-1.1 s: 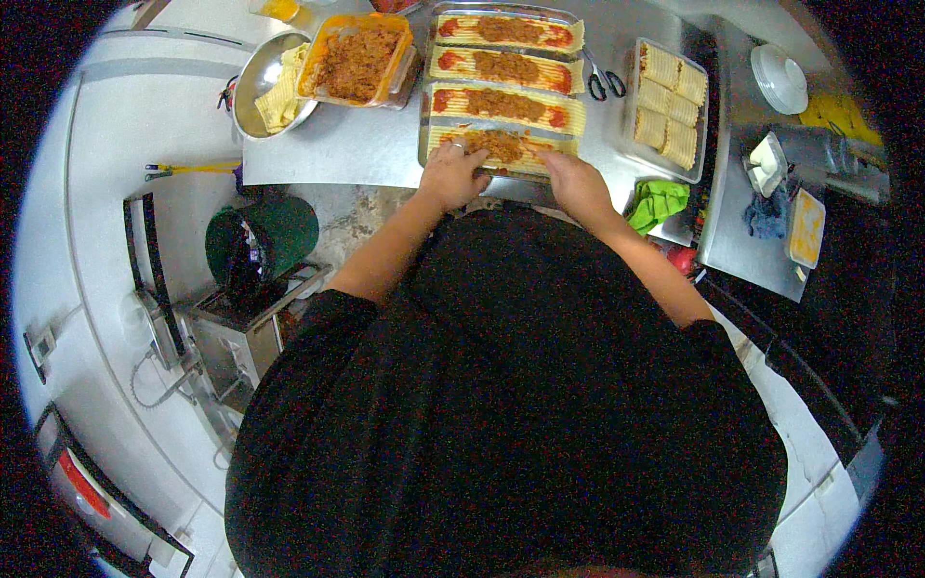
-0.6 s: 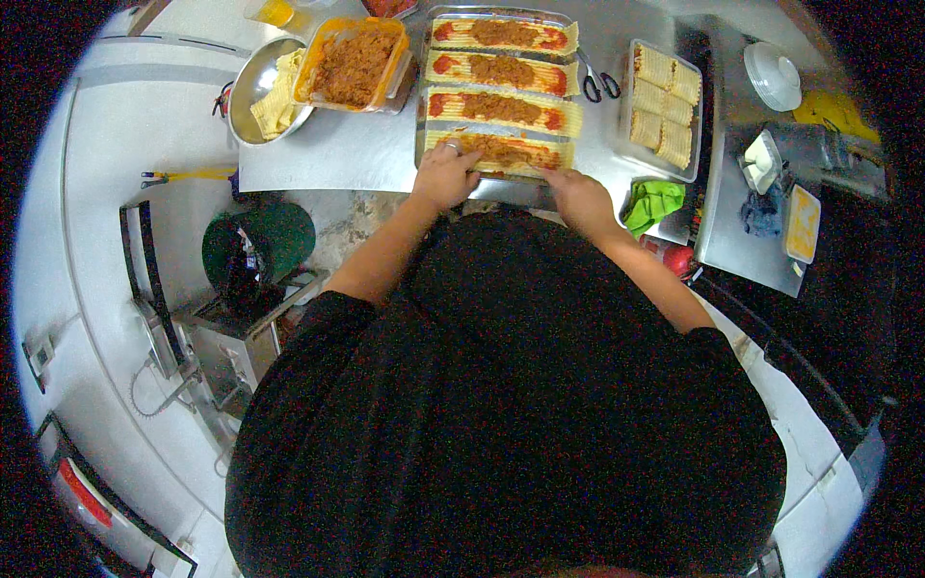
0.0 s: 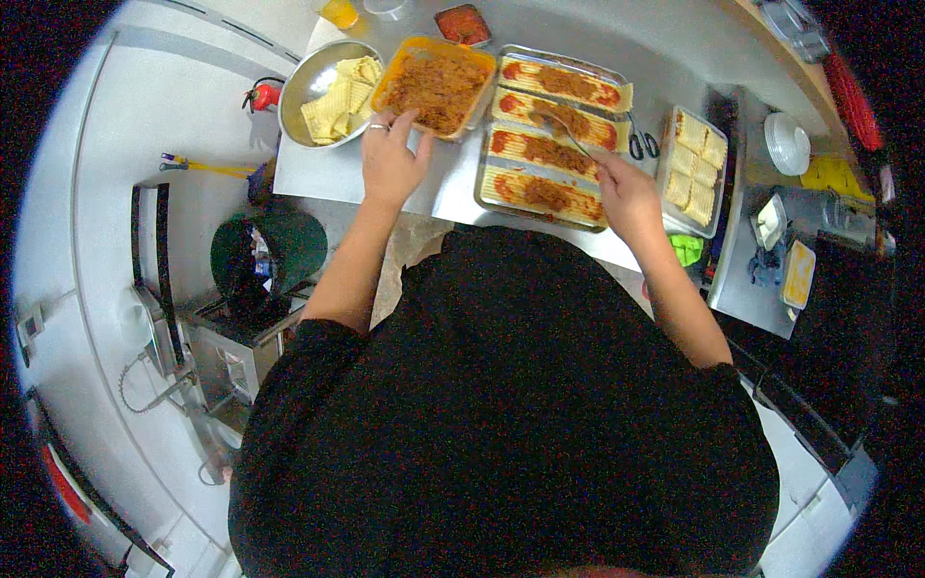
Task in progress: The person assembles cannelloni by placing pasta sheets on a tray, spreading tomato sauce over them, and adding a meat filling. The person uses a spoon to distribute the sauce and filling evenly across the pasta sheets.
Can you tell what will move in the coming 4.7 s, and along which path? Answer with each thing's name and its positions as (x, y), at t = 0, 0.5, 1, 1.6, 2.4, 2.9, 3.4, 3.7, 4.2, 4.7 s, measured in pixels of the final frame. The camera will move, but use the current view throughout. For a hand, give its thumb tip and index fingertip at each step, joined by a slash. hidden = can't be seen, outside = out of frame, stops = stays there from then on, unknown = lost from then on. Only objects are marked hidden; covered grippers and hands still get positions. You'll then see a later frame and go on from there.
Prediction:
metal spoon: (565, 133) (457, 110) (480, 108) (480, 119) (584, 211) (589, 199) (581, 212) (585, 215) (594, 187) (515, 79)
left hand: (430, 135)/(414, 115) (426, 130)/(395, 105) (428, 129)/(399, 106) (427, 129)/(399, 109) (538, 212)/(563, 192) (547, 217)/(561, 190) (526, 203)/(520, 176) (553, 212)/(542, 180) (535, 199)/(525, 176) (430, 146)/(410, 122)
right hand: (601, 170)/(593, 156) (484, 115)/(475, 114) (509, 112)/(501, 107) (507, 117)/(502, 116) (605, 231)/(601, 223) (609, 219)/(603, 209) (604, 236)/(596, 216) (605, 237)/(599, 218) (619, 226)/(613, 210) (558, 108)/(546, 94)

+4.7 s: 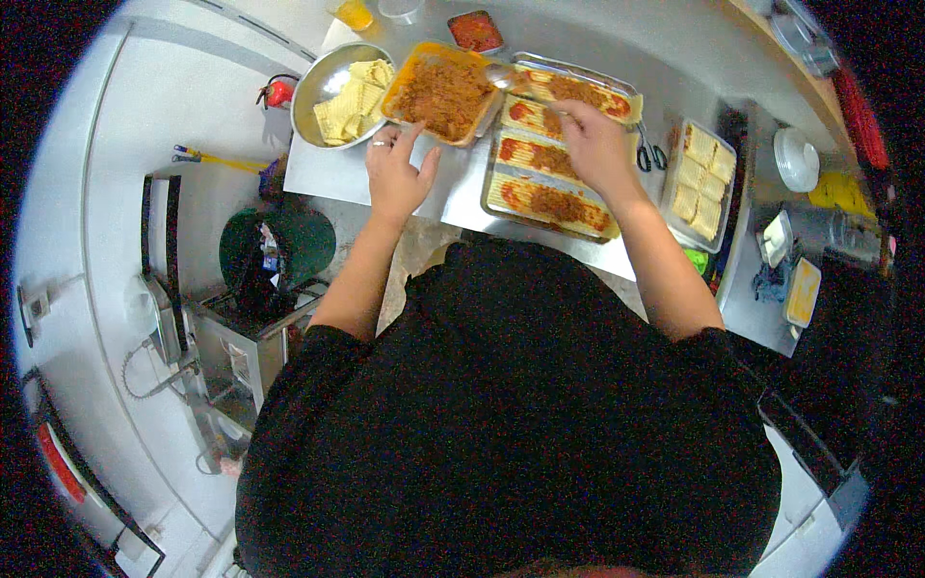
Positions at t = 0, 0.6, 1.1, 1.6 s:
metal spoon: (525, 88) (513, 180) (380, 260) hidden
left hand: (438, 152)/(420, 128) (353, 278)/(344, 273) (433, 440)/(437, 445) (404, 450)/(406, 450)
right hand: (566, 119)/(555, 105) (530, 193)/(526, 168) (392, 258)/(375, 255) (323, 341)/(315, 339)

